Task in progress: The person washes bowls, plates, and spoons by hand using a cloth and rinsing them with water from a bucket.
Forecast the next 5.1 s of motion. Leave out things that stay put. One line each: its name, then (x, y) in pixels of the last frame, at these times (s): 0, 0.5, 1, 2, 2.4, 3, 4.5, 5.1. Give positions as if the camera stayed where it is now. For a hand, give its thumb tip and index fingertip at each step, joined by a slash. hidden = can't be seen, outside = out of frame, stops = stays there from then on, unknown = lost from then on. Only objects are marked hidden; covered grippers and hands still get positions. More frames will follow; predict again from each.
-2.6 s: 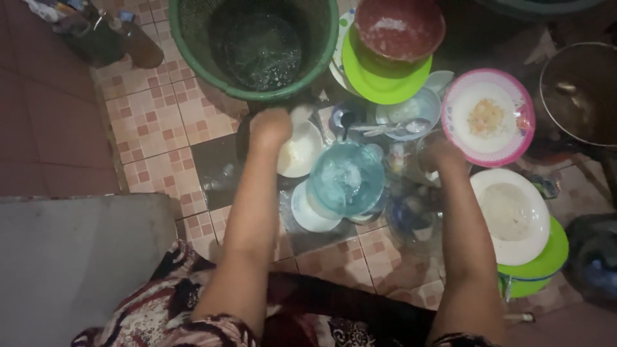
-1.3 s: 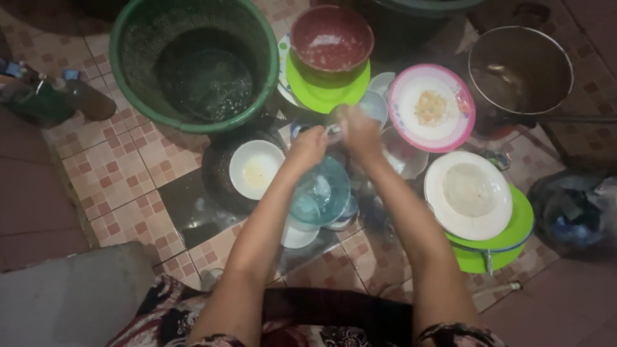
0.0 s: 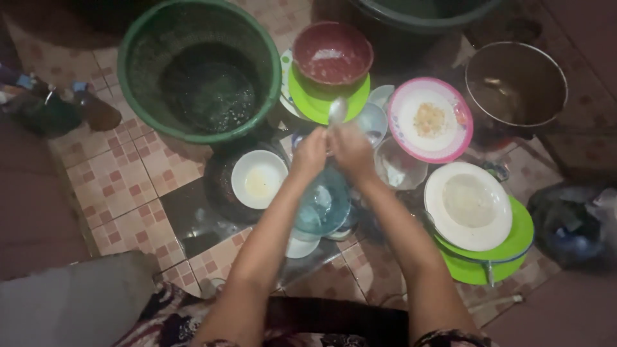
white ceramic bowl: (259, 179) (259, 179) (259, 179) (262, 199) (265, 202) (259, 183) (349, 129) (355, 132)
metal spoon: (335, 118) (340, 138) (352, 141) (337, 162) (337, 162) (337, 162) hidden hidden
thin beige dishcloth: hidden hidden hidden hidden hidden hidden (389, 168) (402, 155)
left hand: (324, 134)/(326, 139) (334, 143)/(336, 139) (322, 145)/(325, 139) (241, 191)/(238, 183) (246, 191)/(241, 177) (264, 163)/(239, 147) (309, 130)/(310, 121) (322, 134)/(319, 120)
right hand: (334, 129)/(339, 126) (341, 109)/(348, 101) (395, 108)/(390, 116) (381, 177)/(386, 173) (383, 171)/(384, 172) (393, 183)/(392, 177) (388, 170)/(393, 169) (407, 149)/(402, 145)

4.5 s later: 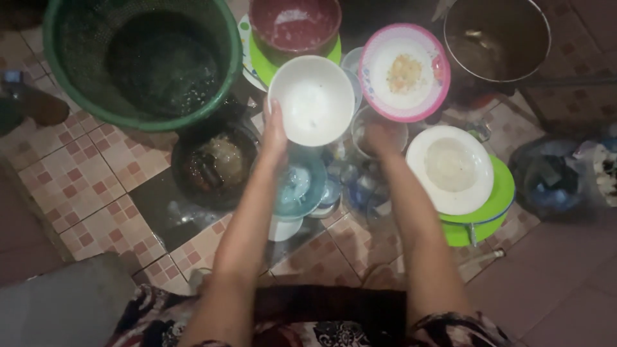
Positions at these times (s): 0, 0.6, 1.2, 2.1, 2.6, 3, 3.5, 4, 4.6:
white ceramic bowl: (310, 101) (319, 103) (314, 107) (310, 116) (316, 117) (314, 114) (298, 107) (287, 103) (305, 109)
thin beige dishcloth: (366, 138) (378, 125) (314, 137) (337, 105) (298, 121) (303, 132) (291, 126) (295, 104) (307, 74)
left hand: (274, 101)/(275, 90) (289, 105)/(285, 89) (291, 110)/(285, 94) (283, 106)/(282, 93) (281, 109)/(288, 101) (288, 109)/(284, 97) (266, 104)/(264, 91) (256, 103)/(255, 88) (276, 109)/(271, 92)
right hand: (366, 140)/(371, 138) (382, 118)/(378, 114) (304, 150)/(303, 129) (330, 139)/(326, 110) (289, 120)/(287, 104) (302, 132)/(299, 119) (302, 136)/(295, 133) (299, 134)/(294, 127) (292, 119)/(295, 90)

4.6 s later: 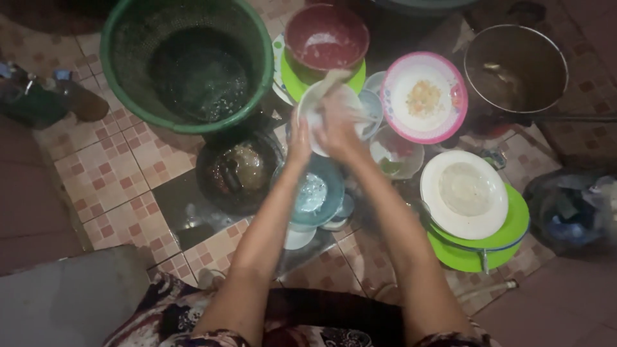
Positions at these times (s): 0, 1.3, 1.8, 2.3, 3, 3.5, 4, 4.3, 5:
white ceramic bowl: (330, 118) (319, 119) (325, 123) (325, 111) (358, 114) (354, 131) (339, 126) (326, 106) (329, 127)
thin beige dishcloth: (334, 87) (341, 103) (325, 94) (314, 112) (390, 142) (356, 147) (361, 130) (356, 126) (343, 117)
left hand: (301, 120)/(297, 106) (291, 118)/(291, 106) (297, 119)/(297, 108) (293, 110)/(293, 98) (318, 110)/(334, 103) (340, 120)/(347, 120) (314, 116)/(321, 115) (282, 102)/(294, 86) (298, 123)/(311, 120)
right hand: (317, 126)/(322, 100) (338, 128)/(335, 119) (326, 121)/(319, 110) (306, 141)/(306, 116) (397, 105)/(399, 96) (341, 119)/(346, 109) (344, 92)/(335, 88) (350, 134)/(362, 109) (295, 114)/(299, 108)

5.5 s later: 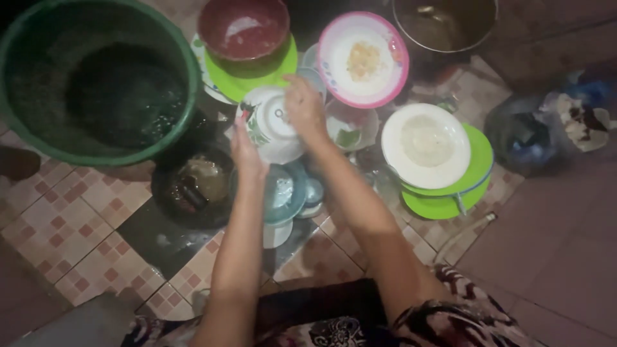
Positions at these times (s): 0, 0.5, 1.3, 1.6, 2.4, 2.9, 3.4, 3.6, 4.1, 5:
white ceramic bowl: (273, 123) (370, 117) (445, 135) (458, 136) stops
thin beige dishcloth: (292, 83) (398, 159) (419, 155) hidden hidden hidden hidden hidden hidden hidden
left hand: (237, 120)/(248, 110) (327, 117)/(335, 115) (343, 114)/(343, 111) (336, 113)/(333, 108) (261, 123)/(258, 123) (272, 116)/(266, 114) (264, 125)/(261, 124) (264, 127)/(262, 126) (267, 118)/(263, 118) (269, 122)/(264, 121)
right hand: (291, 98)/(287, 87) (397, 116)/(391, 105) (416, 147)/(424, 141) (354, 128)/(366, 121) (364, 136)/(372, 132) (362, 134)/(364, 129) stops

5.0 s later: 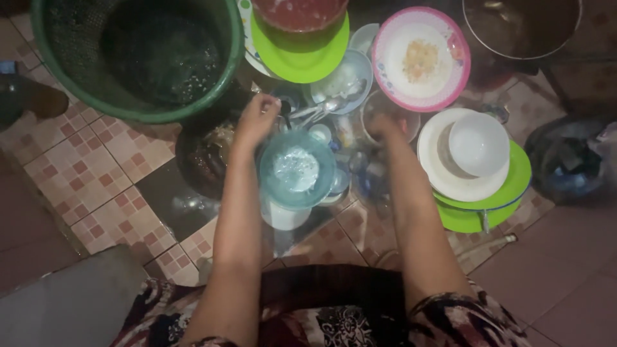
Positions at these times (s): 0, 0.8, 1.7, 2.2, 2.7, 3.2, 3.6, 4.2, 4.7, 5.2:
thin beige dishcloth: hidden hidden hidden hidden hidden hidden hidden hidden (357, 143) (236, 127)
green and yellow sponge: hidden hidden (264, 129) (249, 146) (303, 143) (348, 141) (380, 139) hidden hidden hidden
black stone pestle: hidden hidden hidden (182, 167) (186, 175) (191, 184) (201, 193) (217, 199) (192, 205) (172, 212)
left hand: (277, 104)/(272, 102) (280, 96)/(274, 93) (188, 171)/(173, 166) (220, 163)/(210, 165) (229, 174)/(237, 168) (226, 178)/(221, 166) (236, 185)/(230, 166) (240, 189)/(236, 168) (233, 189)/(220, 158) (220, 186)/(194, 168)
right hand: (369, 124)/(372, 119) (372, 120)/(374, 122) (269, 124)/(273, 103) (275, 113)/(268, 110) (194, 170)/(203, 167) (256, 117)/(267, 120) (385, 132)/(388, 122) (382, 138)/(384, 134) (358, 120)/(364, 122) (231, 107)/(234, 110)

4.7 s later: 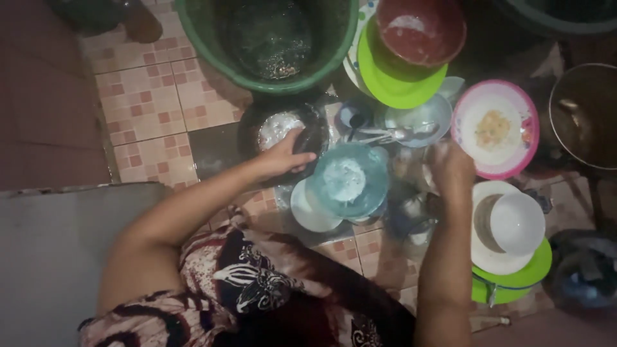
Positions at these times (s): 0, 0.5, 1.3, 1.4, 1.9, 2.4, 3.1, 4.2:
thin beige dishcloth: (424, 166) (333, 112) (313, 124) (313, 117) (322, 103) (312, 97) (312, 106) (434, 185)
black stone pestle: (303, 143) (295, 137) (302, 141) (301, 137) (287, 119) (295, 127) (296, 132) (313, 140)
left hand: (313, 157)/(309, 131) (302, 150)/(289, 128) (294, 159)/(292, 144) (295, 159)/(292, 139) (291, 129)/(278, 110) (291, 120)/(304, 133) (299, 141)/(296, 146) (314, 143)/(312, 155)
right hand: (435, 146)/(437, 151) (339, 94)/(338, 98) (309, 119)/(316, 127) (310, 119)/(319, 124) (323, 97)/(325, 105) (320, 92)/(322, 95) (306, 103)/(311, 106) (458, 174)/(451, 176)

